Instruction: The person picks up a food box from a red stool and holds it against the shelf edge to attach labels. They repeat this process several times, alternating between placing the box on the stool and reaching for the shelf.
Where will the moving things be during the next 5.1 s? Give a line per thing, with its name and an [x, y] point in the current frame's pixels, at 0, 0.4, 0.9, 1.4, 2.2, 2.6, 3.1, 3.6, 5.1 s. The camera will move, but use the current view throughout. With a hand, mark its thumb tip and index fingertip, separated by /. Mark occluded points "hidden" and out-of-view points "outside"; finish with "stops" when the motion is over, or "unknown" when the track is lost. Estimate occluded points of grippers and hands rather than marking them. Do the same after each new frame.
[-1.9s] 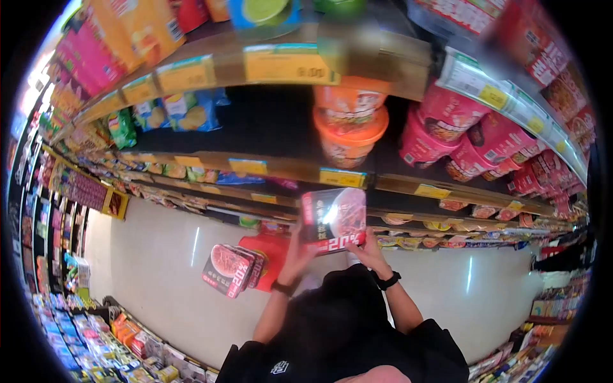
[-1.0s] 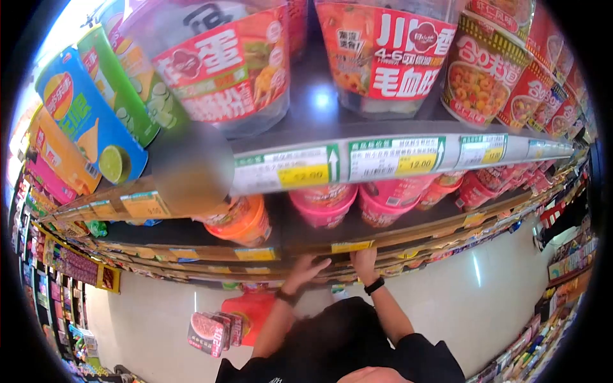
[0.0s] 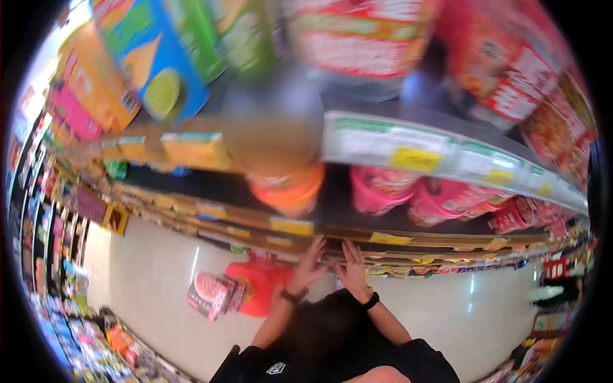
black and red instant rice box: [209, 295] [204, 295] [210, 294] [211, 285] [336, 249] hidden hidden hidden [369, 246]
left hand: [327, 266]/[321, 237] [230, 302]/[223, 297] [213, 315]/[205, 312] [210, 312]/[205, 305] [307, 266]/[305, 251] [334, 234]/[330, 227] [334, 235]/[330, 231] [338, 315]/[354, 282] outside
right hand: [336, 260]/[344, 246] [276, 292]/[272, 288] [222, 297]/[222, 283] [228, 287]/[226, 274] [349, 265]/[366, 253] [376, 238]/[382, 232] [375, 240]/[383, 233] [360, 267]/[376, 257] [347, 282]/[361, 272]

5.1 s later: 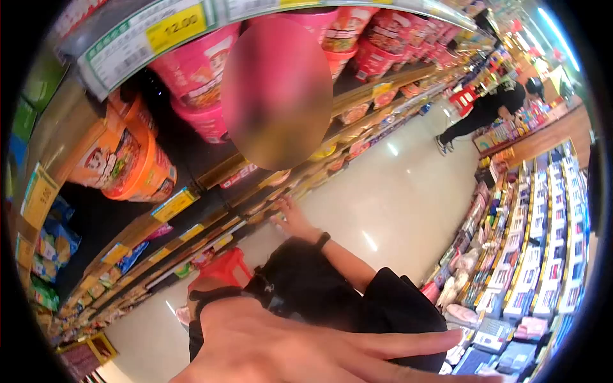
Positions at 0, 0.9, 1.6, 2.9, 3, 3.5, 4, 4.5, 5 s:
left hand: outside [504, 373]/[541, 347] unknown
right hand: [272, 217]/[277, 200] [275, 214]/[279, 198] [273, 213]/[277, 199] [285, 212]/[288, 199] [284, 213]/[286, 200] [267, 228]/[266, 214] [249, 244]/[245, 231] [259, 240]/[257, 227] [264, 229]/[260, 219]

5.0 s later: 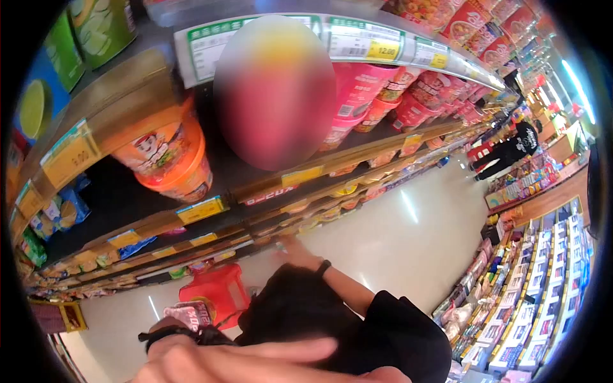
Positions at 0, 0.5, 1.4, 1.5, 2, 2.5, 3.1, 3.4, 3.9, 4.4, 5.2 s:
black and red instant rice box: [184, 317] [184, 317] [184, 317] [186, 322] [186, 323] [188, 317] [209, 263] [210, 230] [214, 213] hidden hidden
right hand: [276, 253]/[273, 242] [268, 268]/[266, 254] [205, 320]/[199, 311] [199, 319]/[193, 310] [194, 314]/[187, 306] [196, 307]/[193, 299] [243, 272]/[246, 260] [240, 232]/[247, 219] [239, 209]/[241, 200] stops

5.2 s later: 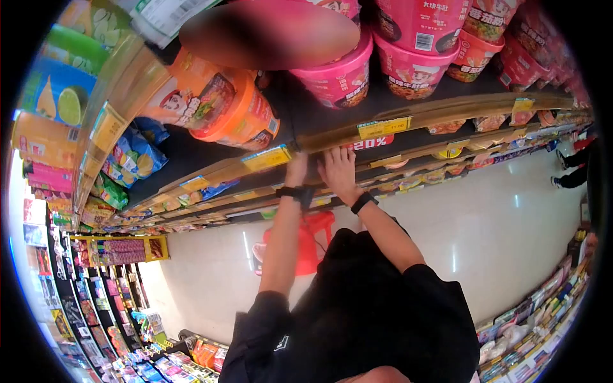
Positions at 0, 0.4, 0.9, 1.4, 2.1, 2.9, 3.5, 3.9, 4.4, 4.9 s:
black and red instant rice box: [260, 259] [260, 259] [260, 259] [262, 262] [267, 261] [268, 242] [299, 164] [293, 161] stops
left hand: [303, 144]/[302, 139] [329, 142]/[329, 139] [308, 200]/[303, 190] [286, 265]/[274, 265] [267, 275]/[268, 273] [270, 266]/[265, 261] [277, 170]/[267, 161] [276, 161]/[268, 154] [286, 178]/[268, 172] [341, 163]/[325, 145]
right hand: [321, 163]/[326, 145] [323, 164]/[328, 149] [320, 163]/[323, 159] [281, 227]/[278, 225] [286, 245]/[280, 236] [297, 250]/[296, 235] [321, 163]/[333, 154] [318, 159]/[330, 154] [332, 167]/[344, 154] [391, 132]/[412, 121]

